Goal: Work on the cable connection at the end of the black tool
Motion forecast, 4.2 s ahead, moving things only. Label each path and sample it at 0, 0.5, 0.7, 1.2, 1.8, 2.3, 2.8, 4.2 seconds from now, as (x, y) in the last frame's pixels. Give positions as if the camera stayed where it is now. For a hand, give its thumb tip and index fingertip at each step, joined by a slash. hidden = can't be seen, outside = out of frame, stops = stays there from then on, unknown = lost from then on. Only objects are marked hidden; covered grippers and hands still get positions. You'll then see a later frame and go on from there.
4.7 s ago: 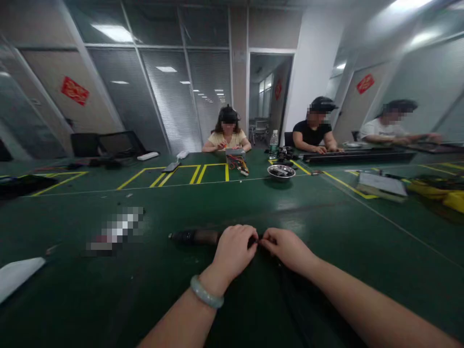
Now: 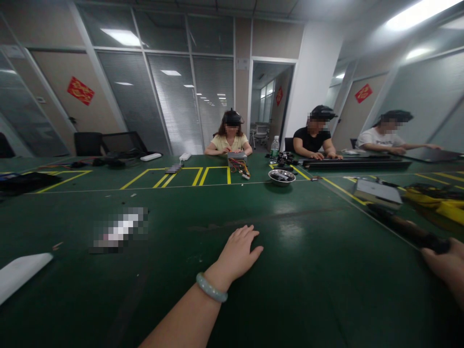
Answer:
black electric screwdriver: hidden hidden hidden (304, 237) (212, 246) stops
black power cable: hidden hidden hidden (390, 280) (339, 288) (298, 294) (273, 286) (284, 286)
left hand: (246, 249)/(244, 234) (246, 249)/(244, 233) (246, 249)/(243, 234) (245, 236)/(245, 221) (236, 230)/(238, 225) (246, 251)/(247, 239) (245, 253)/(246, 243) (246, 248)/(250, 238)

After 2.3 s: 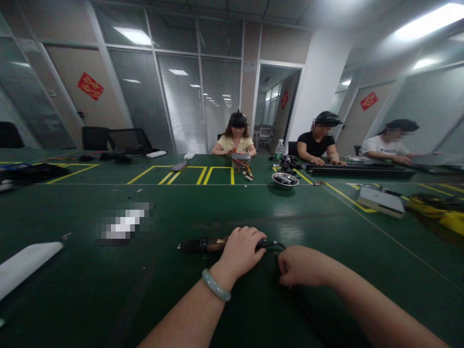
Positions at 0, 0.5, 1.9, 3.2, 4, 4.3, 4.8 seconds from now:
black power cable: (300, 296) (276, 287) (285, 288) stops
right hand: (269, 284)/(272, 284) (249, 252)/(253, 256) (255, 249)/(258, 253) stops

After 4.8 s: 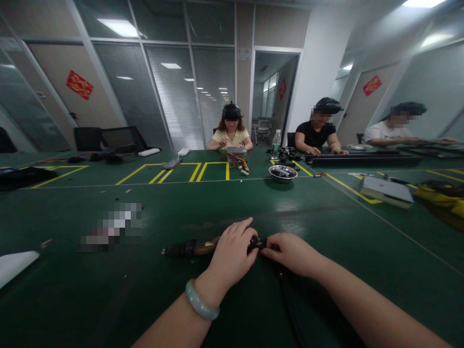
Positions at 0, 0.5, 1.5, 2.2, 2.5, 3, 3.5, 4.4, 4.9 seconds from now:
black electric screwdriver: (208, 247) (208, 247) (208, 247) (204, 247) (204, 247) (200, 252) (202, 244) (206, 235) (206, 238)
black power cable: (286, 296) (285, 296) (284, 294) (302, 292) (298, 300) (296, 298) (300, 301) (296, 289) (296, 288)
left hand: (238, 250)/(242, 238) (240, 252)/(249, 246) (240, 252)/(243, 242) (232, 248)/(236, 237) (238, 246)/(234, 239) (235, 253)/(234, 236) (233, 241)/(234, 227) (230, 247)/(234, 231) (237, 247)/(237, 235)
right hand: (247, 252)/(254, 257) (247, 253)/(253, 257) (249, 248)/(252, 253) (253, 234)/(257, 238) (251, 253)/(252, 254) (250, 249)/(252, 251) (247, 251)/(249, 253) (250, 243)/(253, 247) (251, 239)/(254, 244)

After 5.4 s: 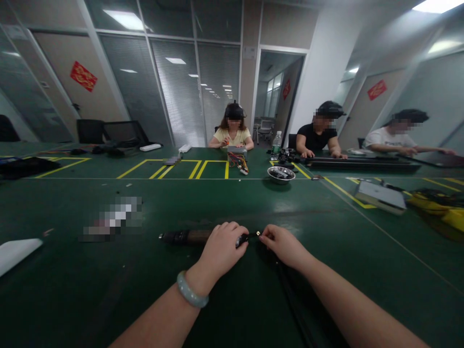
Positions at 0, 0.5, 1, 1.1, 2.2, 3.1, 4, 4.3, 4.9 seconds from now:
black power cable: (289, 292) (287, 291) (282, 291) (282, 292) (285, 302) (283, 304) (280, 300) (278, 298) (272, 287)
right hand: (245, 239)/(247, 243) (243, 239)/(244, 243) (239, 245)/(239, 247) (239, 246)/(239, 248) (235, 249)/(236, 248) (238, 247)/(239, 250) stops

